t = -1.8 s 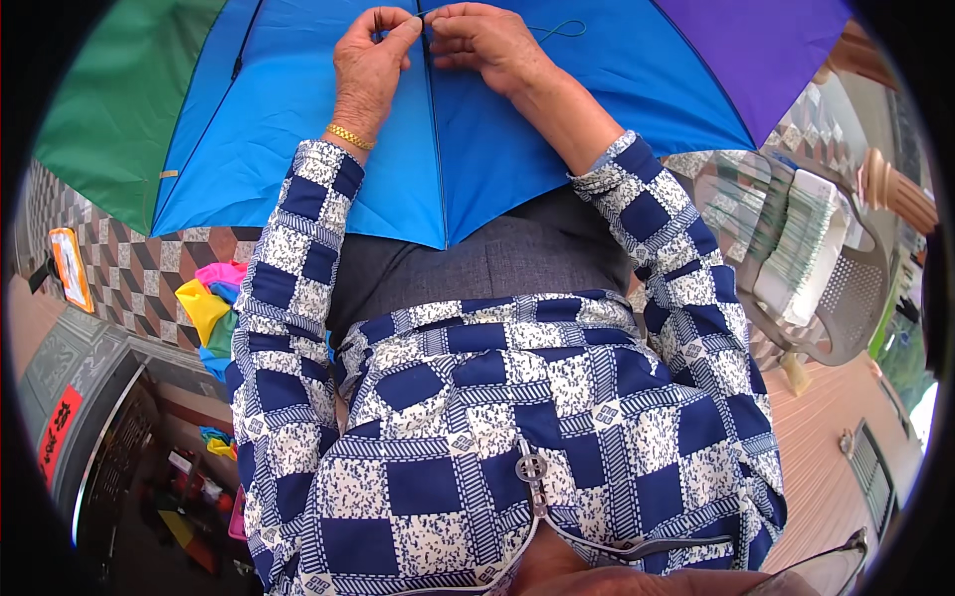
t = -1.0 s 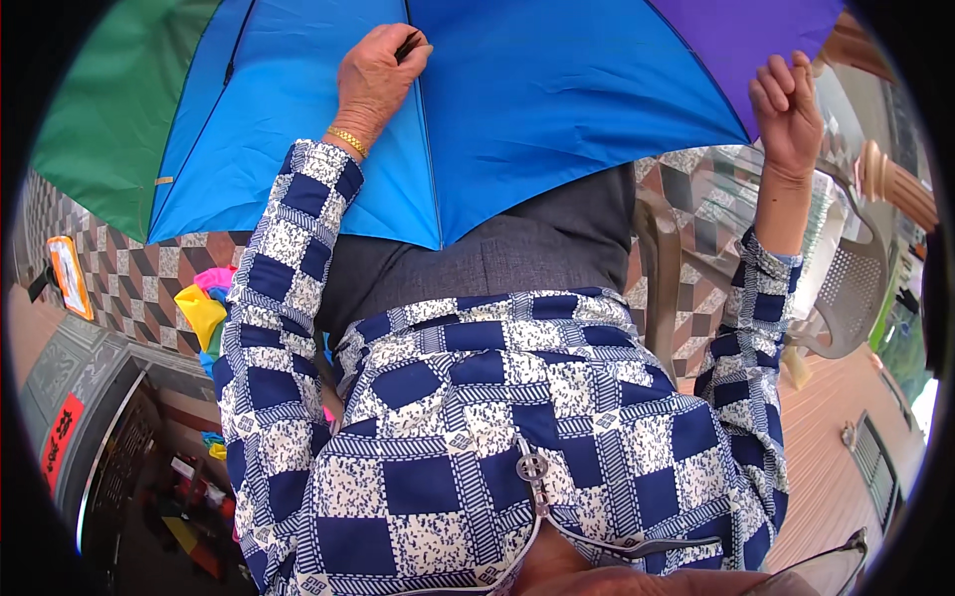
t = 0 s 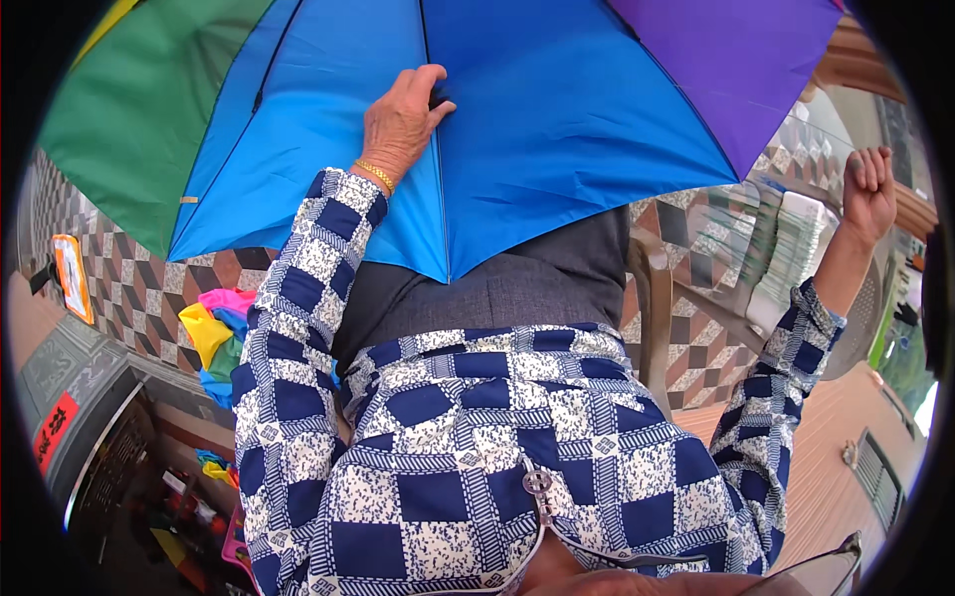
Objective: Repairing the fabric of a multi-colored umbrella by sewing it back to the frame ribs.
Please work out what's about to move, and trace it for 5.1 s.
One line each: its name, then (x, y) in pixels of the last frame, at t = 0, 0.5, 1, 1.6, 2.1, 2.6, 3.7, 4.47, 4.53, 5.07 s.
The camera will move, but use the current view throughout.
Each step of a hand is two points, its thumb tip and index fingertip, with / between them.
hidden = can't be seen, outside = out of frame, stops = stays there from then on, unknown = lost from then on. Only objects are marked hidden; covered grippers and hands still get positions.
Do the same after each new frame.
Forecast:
rainbow umbrella: (460, 112) (460, 112) (460, 112) (460, 112) (424, 110) (402, 89) (443, 125) (490, 56) stops
black thread snips: (437, 97) (437, 98) (439, 94) (400, 91) (366, 89) (260, 114) (291, 141) (435, 21) (430, 23) (420, 29)
needle with green thread: (865, 152) (852, 159) (852, 166) (865, 180) (778, 164) (608, 165) (746, 235) outside outside (488, 5)
left hand: (446, 101)/(436, 84) (433, 111)/(425, 100) (437, 103)/(427, 103) (435, 100)/(430, 103) (367, 96)/(353, 83) (268, 125)/(241, 109) (284, 143)/(270, 139) (449, 0)/(468, 13) (447, 3)/(466, 15) (440, 9)/(457, 20)
right hand: (887, 160)/(886, 159) (890, 176)/(887, 170) (892, 185)/(889, 179) (897, 199)/(894, 191) (560, 233)/(556, 221) (632, 173)/(630, 168) (675, 274)/(672, 267) (524, 1)/outside outside (502, 1)/outside

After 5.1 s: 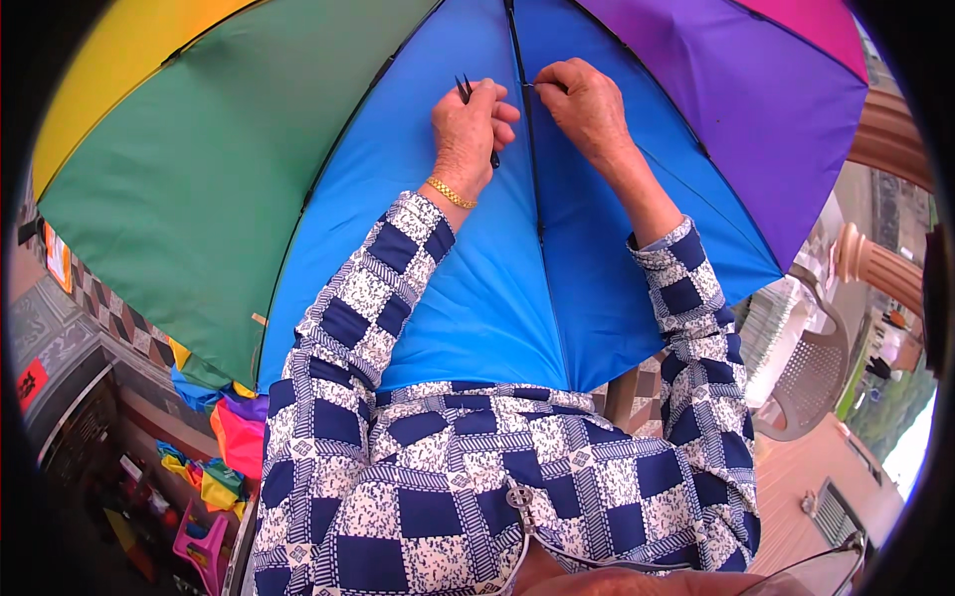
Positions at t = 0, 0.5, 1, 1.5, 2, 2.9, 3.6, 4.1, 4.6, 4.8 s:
black thread snips: (467, 97) (467, 95) (466, 90) (465, 85) (472, 75) (448, 86) (459, 84) (466, 82) stops
needle with green thread: (531, 85) (530, 83) (522, 79) (513, 76) (518, 77) (498, 75) (505, 72) (510, 71) (631, 66) (785, 142)
right hand: (546, 84)/(543, 79) (546, 83)/(541, 79) (534, 77)/(530, 71) (529, 77)/(526, 69) (529, 76)/(526, 67) (549, 87)/(544, 75) (551, 91)/(547, 84) (547, 86)/(541, 80) (671, 78)/(665, 72) (822, 168)/(820, 162)

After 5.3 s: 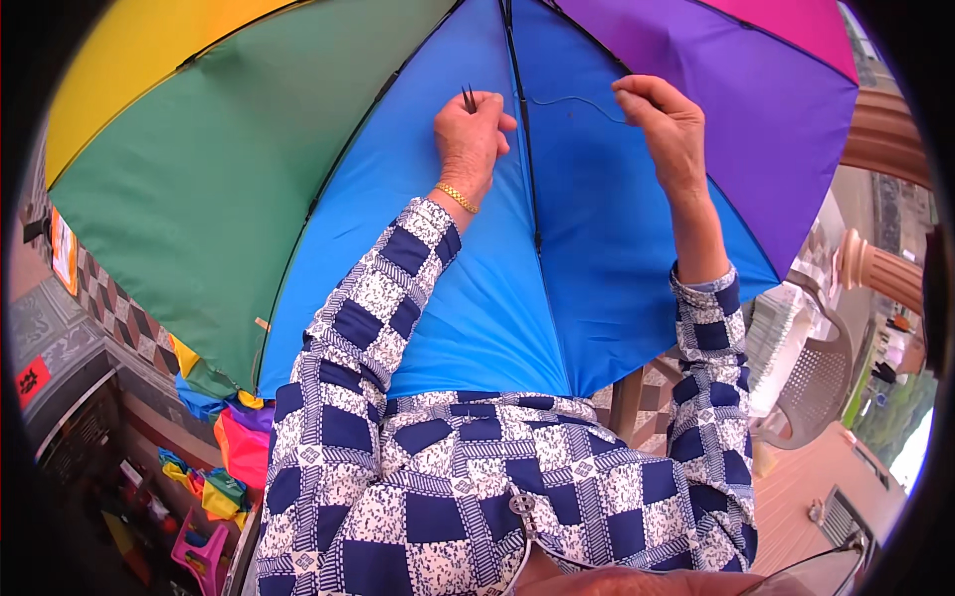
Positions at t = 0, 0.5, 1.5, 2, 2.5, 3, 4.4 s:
black thread snips: (470, 101) (463, 105) (466, 94) (446, 105) (454, 103) (474, 94) (456, 88)
needle with green thread: (609, 110) (516, 103) (506, 97) (494, 96) (498, 94) (517, 92) (764, 138)
left hand: (493, 99)/(493, 104) (491, 100)/(491, 107) (496, 93)/(493, 101) (476, 94)/(474, 101) (486, 93)/(483, 100) (502, 91)/(498, 97) (495, 85)/(486, 87)
right hand: (622, 93)/(616, 84) (532, 104)/(526, 97) (518, 95)/(511, 90) (537, 120)/(537, 113) (541, 123)/(542, 117) (540, 123)/(539, 116) (789, 148)/(788, 146)

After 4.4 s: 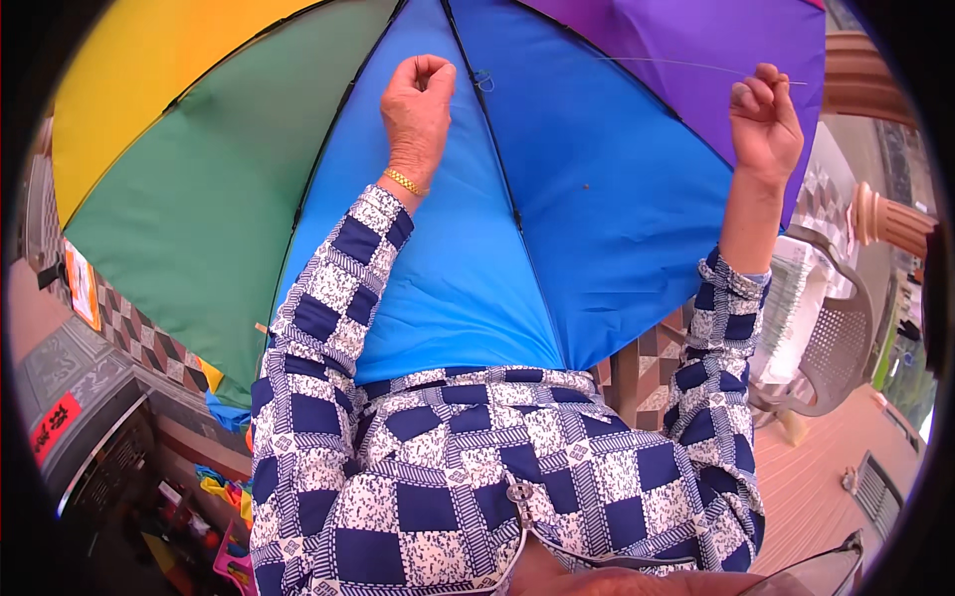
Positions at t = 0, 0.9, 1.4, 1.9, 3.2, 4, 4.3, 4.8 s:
rainbow umbrella: (477, 149) (474, 144) (469, 159) (480, 144) (469, 166) (468, 179) (480, 185) (491, 189)
black thread snips: (418, 77) (477, 29) (515, 58) (485, 43) (463, 67) (487, 73) (497, 49) (492, 51)
needle with green thread: (754, 76) (521, 105) (558, 98) (575, 115) (779, 133) (688, 94) (634, 80) (527, 66)
left hand: (456, 67)/(449, 71) (505, 40)/(500, 43) (522, 61)/(514, 56) (511, 47)/(503, 44) (487, 80)/(478, 76) (492, 88)/(484, 83) (524, 64)/(513, 65) (529, 55)/(522, 64)
right hand: (782, 84)/(780, 81) (536, 115)/(532, 103) (480, 137)/(474, 124) (483, 77)/(479, 74) (802, 141)/(798, 134) unknown

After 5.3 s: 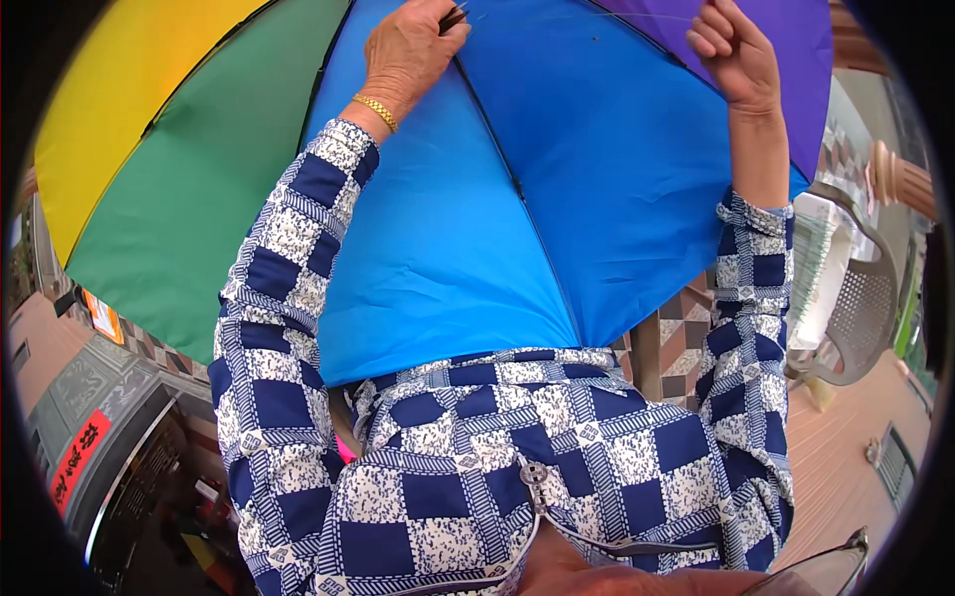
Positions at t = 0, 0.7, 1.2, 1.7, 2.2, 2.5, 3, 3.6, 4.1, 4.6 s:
black thread snips: (451, 19) (456, 30) (441, 38) (445, 45) (442, 42) (434, 39) (436, 38) (442, 46) (448, 55) (455, 56)
needle with green thread: (686, 18) (809, 64) (822, 86) (820, 89) (817, 92) (821, 94) (830, 96) (832, 99) (792, 88) (750, 81)
left hand: (464, 20)/(448, 21) (460, 40)/(444, 35) (444, 48)/(426, 31) (440, 59)/(420, 52) (442, 54)/(421, 52) (438, 54)/(413, 54) (438, 57)/(418, 44) (445, 64)/(423, 55) (442, 71)/(428, 59) (447, 67)/(433, 61)
right hand: (720, 2)/outside (855, 82)/(853, 75) (880, 120)/(880, 111) unknown

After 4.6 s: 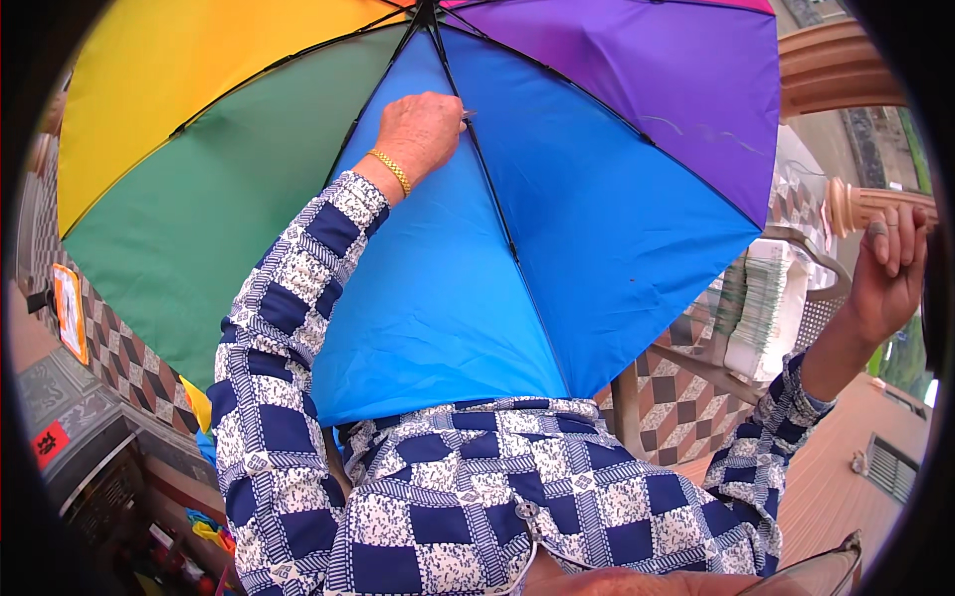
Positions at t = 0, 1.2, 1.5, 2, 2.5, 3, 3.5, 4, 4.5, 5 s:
rainbow umbrella: (436, 182) (403, 135) (402, 126) (420, 133) (428, 205) (426, 221) (414, 197) (407, 161) (412, 170) (408, 169)
black thread snips: (466, 118) (324, 229) (316, 231) (315, 243) (320, 242) (324, 245) (337, 243) (406, 188) (384, 187) (388, 177)
needle with green thread: (731, 143) (600, 212) (616, 215) (625, 222) (600, 251) (607, 246) (688, 230) (598, 137) (537, 185) (512, 180)
left hand: (458, 127)/(445, 120) (334, 234)/(338, 241) (322, 235)/(318, 240) (317, 254)/(306, 252) (316, 255)/(310, 255) (321, 257)/(314, 253) (343, 252)/(330, 249) (424, 192)/(412, 200) (408, 187)/(413, 192) (406, 179)/(409, 184)
right hand: (920, 231)/(916, 220) (549, 190)/(540, 190) (551, 188)/(543, 189) (552, 228)/(545, 229) (587, 386)/(585, 375) (633, 359)/(623, 351) (719, 248)/(714, 240) (771, 172)/(773, 154) (454, 189)/(446, 185) (441, 181)/(436, 173)

